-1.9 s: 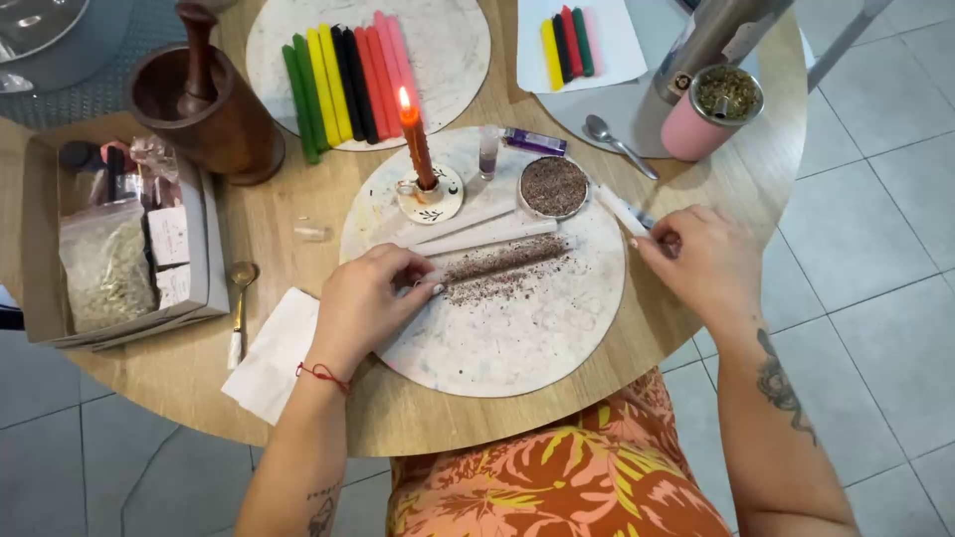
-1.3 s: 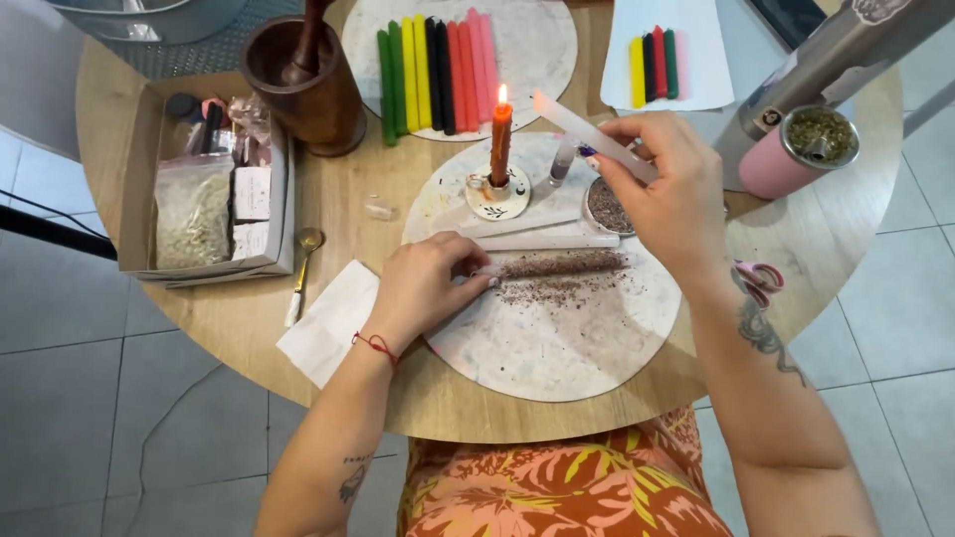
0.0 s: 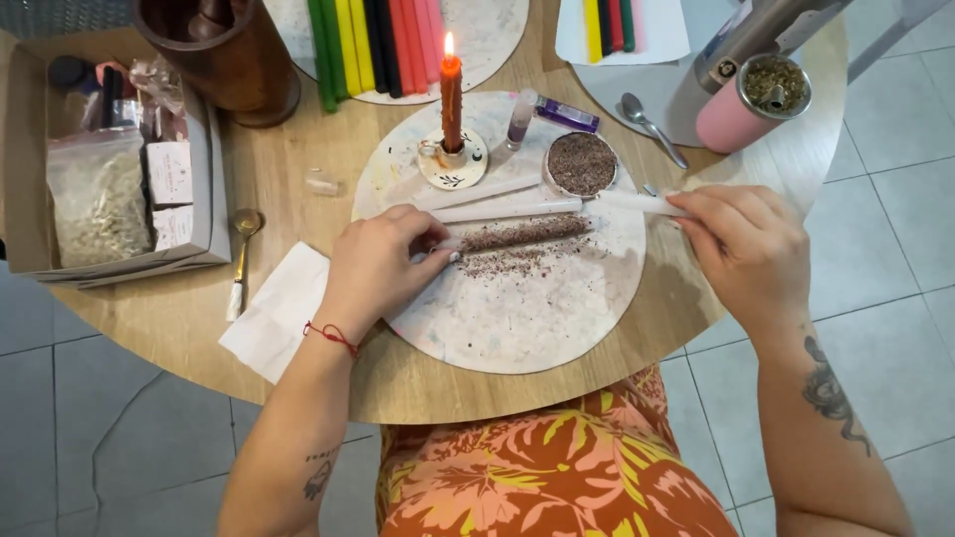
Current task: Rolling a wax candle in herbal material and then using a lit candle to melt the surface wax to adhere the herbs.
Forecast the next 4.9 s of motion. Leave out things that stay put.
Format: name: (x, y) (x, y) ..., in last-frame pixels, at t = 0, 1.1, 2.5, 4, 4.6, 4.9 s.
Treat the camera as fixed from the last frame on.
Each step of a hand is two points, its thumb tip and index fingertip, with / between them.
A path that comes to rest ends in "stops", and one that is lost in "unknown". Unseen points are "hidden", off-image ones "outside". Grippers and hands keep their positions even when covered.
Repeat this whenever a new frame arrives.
right hand: (682, 207)/(674, 196) (687, 198)/(657, 201) (696, 197)/(657, 200) (707, 196)/(667, 201) (701, 193)/(661, 199) (695, 192)/(661, 198)

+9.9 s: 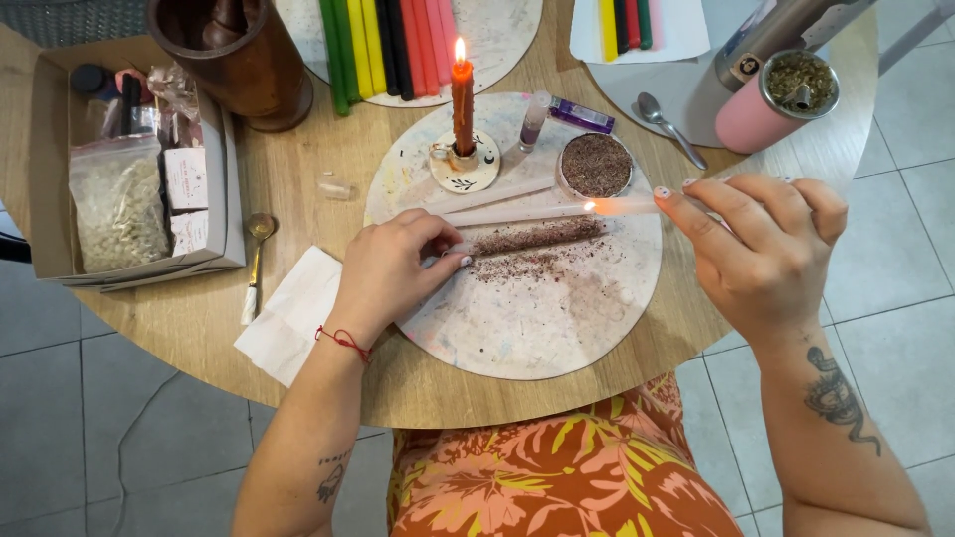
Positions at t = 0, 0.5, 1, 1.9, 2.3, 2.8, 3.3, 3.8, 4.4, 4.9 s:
white taper candle: (628, 206) (625, 206) (623, 206) (621, 206) (618, 207) (616, 207) (613, 207) stops
right hand: (720, 190)/(662, 200) (707, 188)/(657, 198) (702, 188)/(655, 198) (699, 185)/(653, 197) (686, 187)/(652, 198) (695, 187)/(650, 198) (691, 186)/(646, 198) stops

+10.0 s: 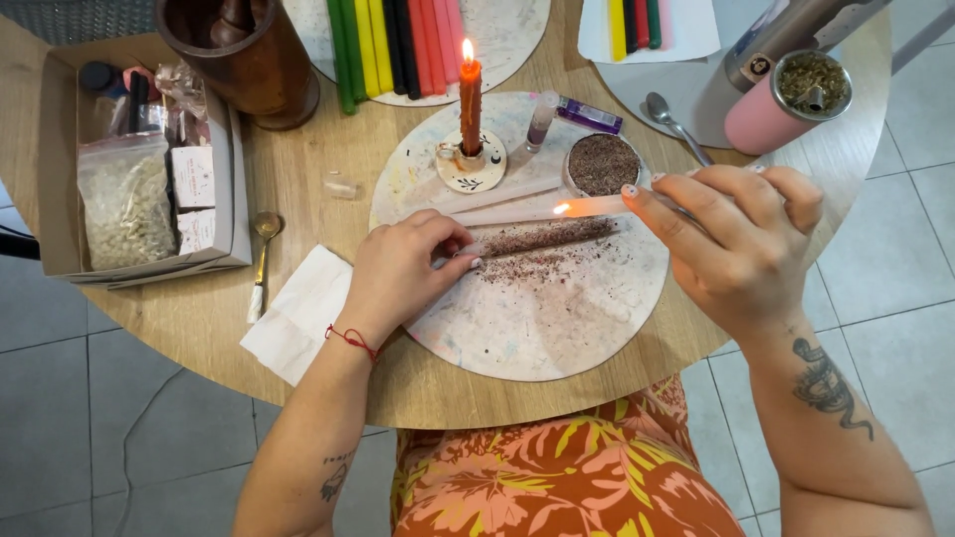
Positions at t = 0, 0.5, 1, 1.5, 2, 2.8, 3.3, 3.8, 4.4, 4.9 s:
white taper candle: (598, 206) (596, 205) (592, 207) (591, 206) (588, 207) (591, 204) (583, 207) stops
right hand: (681, 181)/(632, 197) (670, 180)/(629, 196) (664, 181)/(627, 195) (657, 183)/(626, 196) (661, 182)/(621, 194) (661, 183)/(626, 194) (656, 184)/(615, 193) stops

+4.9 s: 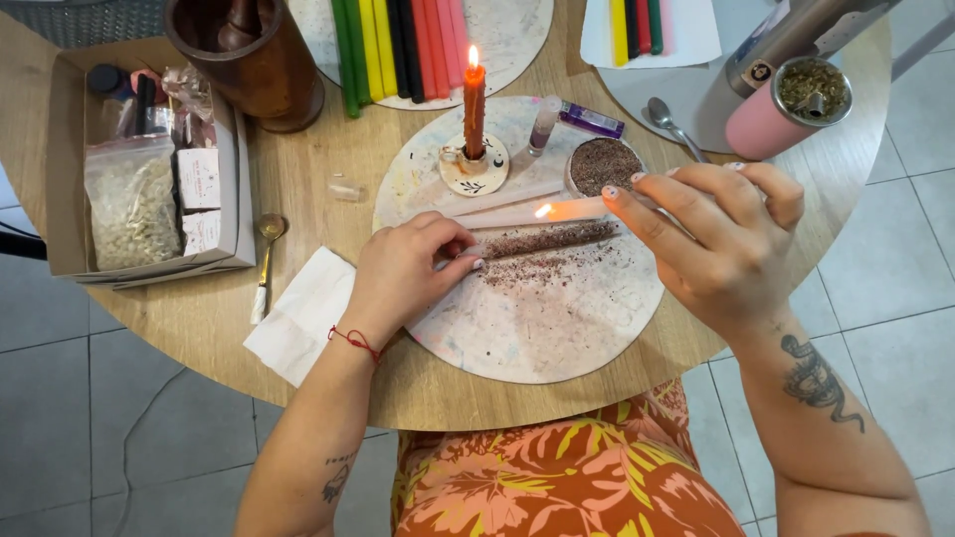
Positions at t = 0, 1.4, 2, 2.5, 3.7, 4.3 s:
white taper candle: (580, 210) (570, 212) (568, 211) (563, 210) (559, 212) (555, 213)
right hand: (652, 185)/(612, 194) (640, 187)/(603, 199) (635, 184)/(602, 198) (628, 186)/(598, 197) (631, 186)/(590, 198) (619, 186)/(588, 199)

